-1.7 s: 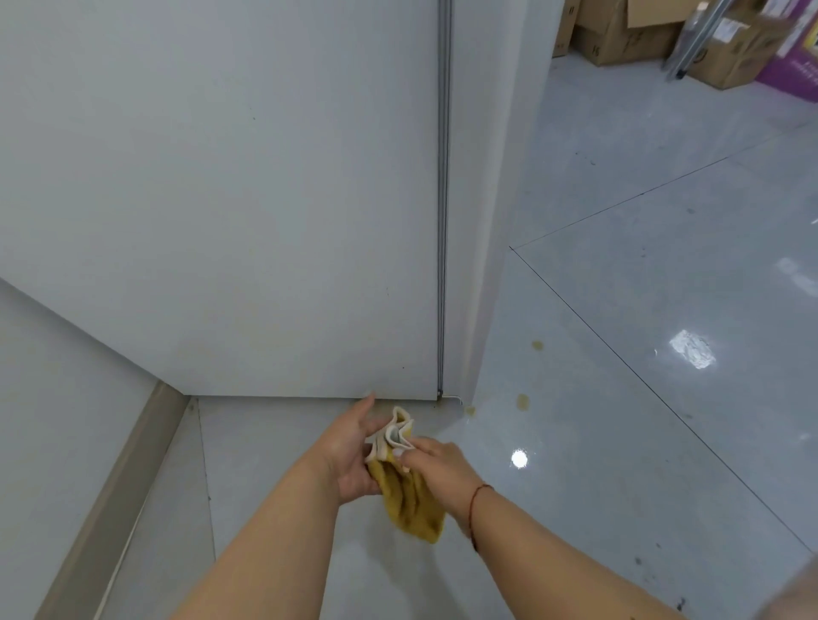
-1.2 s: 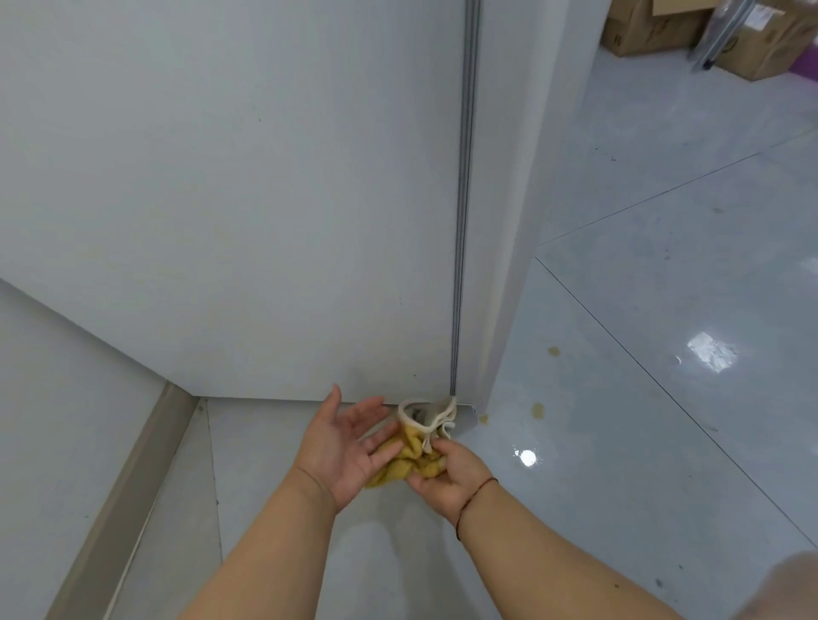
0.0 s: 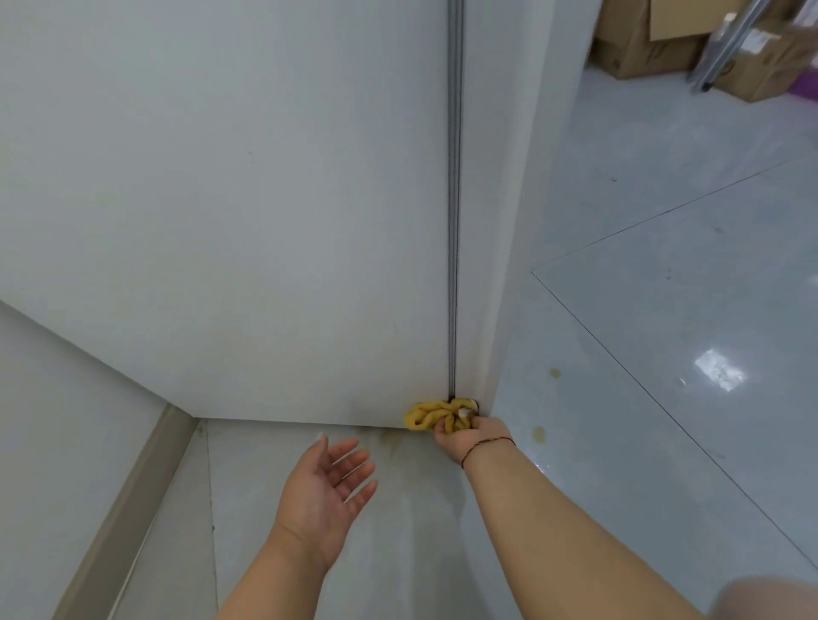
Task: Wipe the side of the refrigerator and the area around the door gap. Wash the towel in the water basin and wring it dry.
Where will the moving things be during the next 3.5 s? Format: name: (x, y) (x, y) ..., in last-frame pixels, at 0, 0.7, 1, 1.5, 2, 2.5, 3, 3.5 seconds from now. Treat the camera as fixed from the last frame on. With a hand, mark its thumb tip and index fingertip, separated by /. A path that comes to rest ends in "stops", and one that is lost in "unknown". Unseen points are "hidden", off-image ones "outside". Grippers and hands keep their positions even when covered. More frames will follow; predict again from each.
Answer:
yellow towel with white trim: (440, 414) (439, 129) hidden hidden hidden hidden hidden hidden
left hand: (329, 432)/(359, 443) (329, 157)/(388, 167) unknown
right hand: (465, 424)/(461, 406) (542, 117)/(482, 122) unknown

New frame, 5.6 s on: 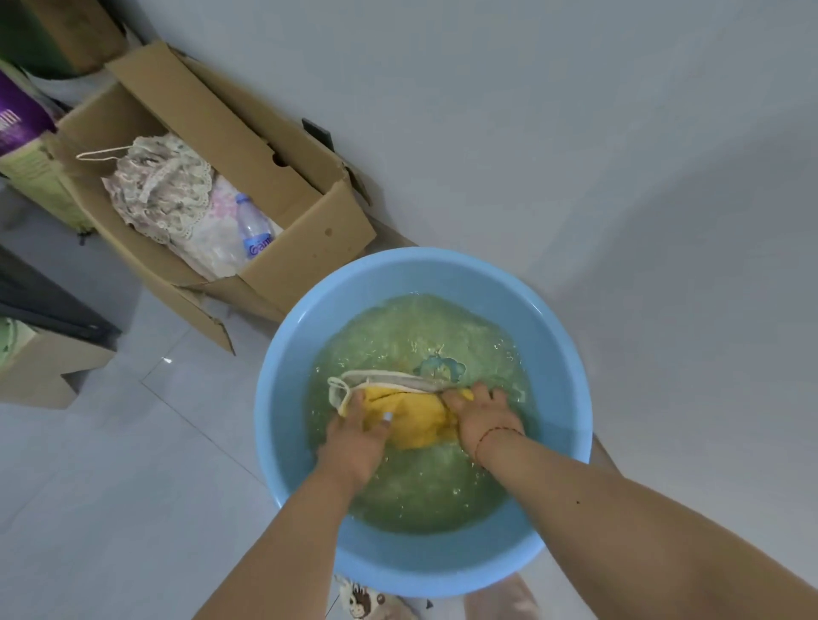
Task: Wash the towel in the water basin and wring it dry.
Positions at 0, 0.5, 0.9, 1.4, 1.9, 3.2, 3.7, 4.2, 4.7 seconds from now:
yellow towel with white trim: (405, 409) (396, 396) (409, 425) (397, 400) (436, 351) (423, 411) (426, 396) (430, 378) (454, 372)
right hand: (464, 430)/(447, 389) (312, 445)/(340, 456) (393, 348)/(409, 374) (437, 458)/(448, 445) (465, 350)/(461, 319) (432, 425)/(429, 384) unknown

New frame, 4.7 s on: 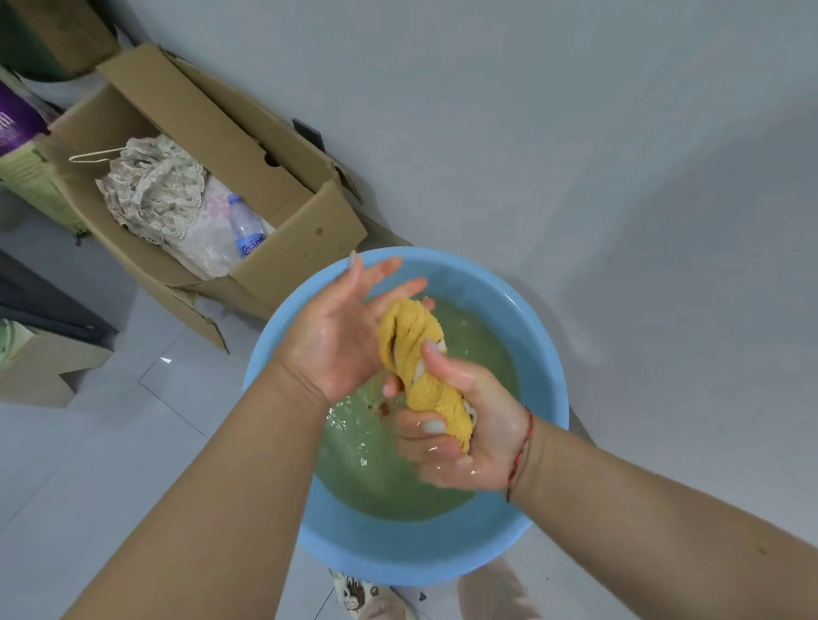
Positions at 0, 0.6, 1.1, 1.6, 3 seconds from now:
yellow towel with white trim: (422, 368) (414, 372) (418, 398) (456, 363) hidden
left hand: (375, 251)/(413, 267) (433, 305)/(404, 308) (416, 363)/(410, 357) (466, 320)/(456, 352) unknown
right hand: (410, 349)/(383, 400) (392, 399)/(404, 392) (394, 419)/(403, 421) (438, 390)/(469, 382) unknown

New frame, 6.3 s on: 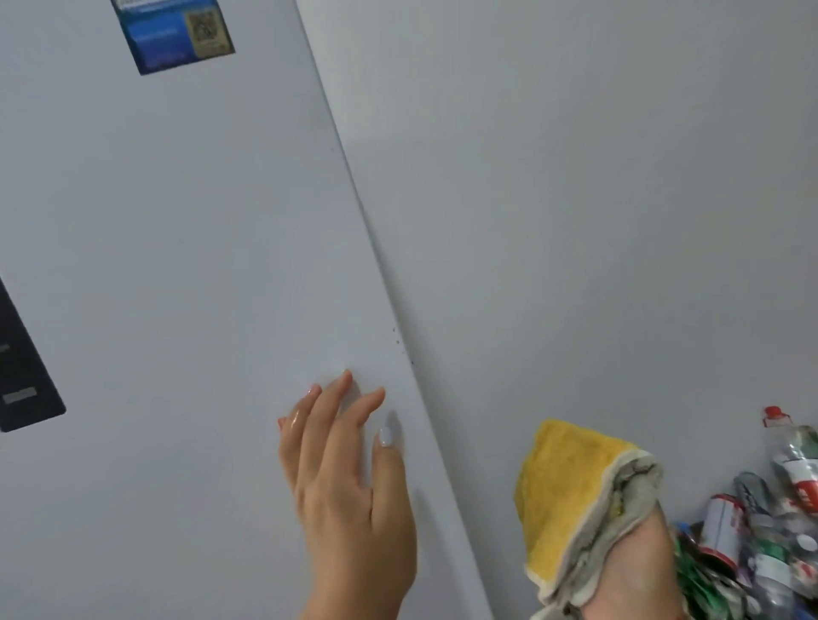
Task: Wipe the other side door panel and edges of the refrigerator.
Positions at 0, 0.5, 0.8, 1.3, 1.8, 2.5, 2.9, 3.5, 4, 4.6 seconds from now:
yellow towel with white trim: hidden hidden (441, 415) (377, 206) outside (344, 142) (386, 310) (441, 471) (476, 566) (485, 577)
left hand: (381, 440)/(392, 394) (329, 350)/(325, 299) (307, 330)/(301, 298) (304, 139)/(291, 135) (314, 34)/(298, 15) (273, 59)/(253, 85) (302, 295)/(306, 278) (344, 520)/(356, 506) (360, 555)/(377, 540) (456, 563)/(398, 536)

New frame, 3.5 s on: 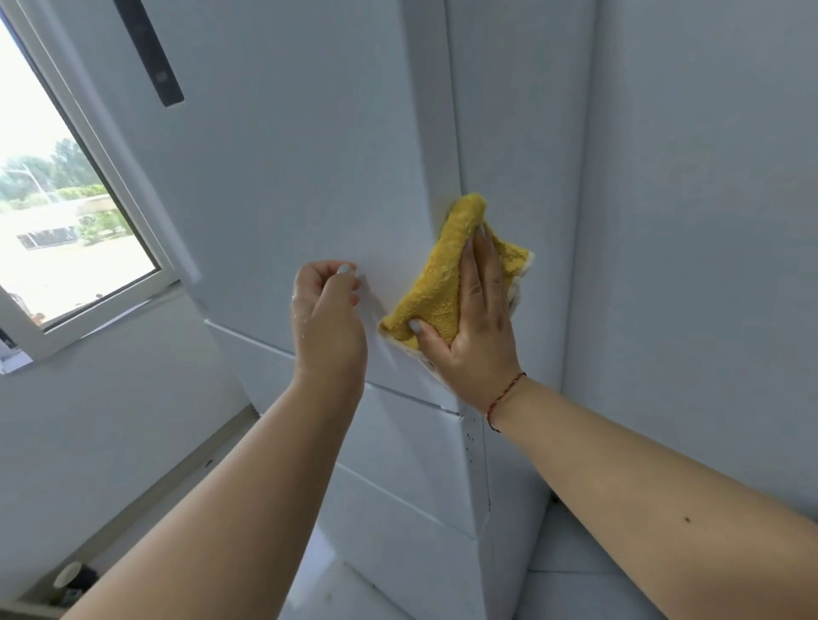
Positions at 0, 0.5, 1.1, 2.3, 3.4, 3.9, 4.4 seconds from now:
yellow towel with white trim: (450, 281) (462, 377) (479, 393) (486, 508) (497, 557) outside outside
left hand: (343, 274)/(353, 268) (360, 309)/(372, 305) (418, 357)/(393, 313) (457, 496)/(435, 438) (466, 569)/(455, 520) (475, 588)/(473, 558) (520, 607)/(519, 608)
right hand: (412, 303)/(467, 232) (431, 397)/(486, 340) (435, 435)/(481, 373) (458, 536)/(468, 500) (477, 578)/(487, 538) outside/(501, 600) (551, 573)/(563, 614)

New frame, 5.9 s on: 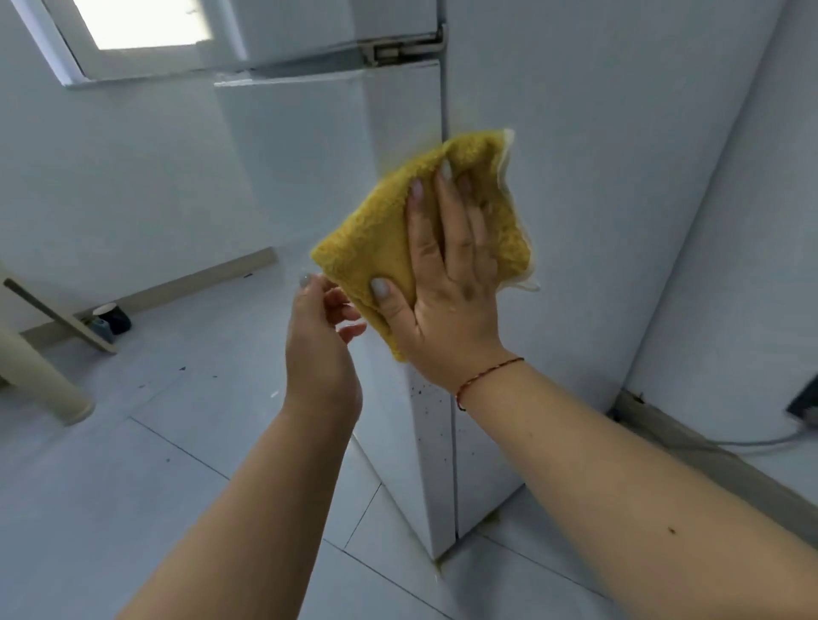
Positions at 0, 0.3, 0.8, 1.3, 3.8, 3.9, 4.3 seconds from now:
yellow towel with white trim: (422, 236) (431, 362) (435, 473) (436, 521) hidden (487, 475) (438, 484)
left hand: (311, 273)/(350, 274) (335, 334)/(373, 348) (352, 390)/(386, 402) (368, 452)/(402, 464) (378, 417)/(444, 456) (410, 438)/(439, 446) (381, 435)/(394, 439)
right hand: (377, 265)/(423, 180) (395, 374)/(456, 320) (407, 475)/(463, 455) (441, 490)/(449, 487) unknown

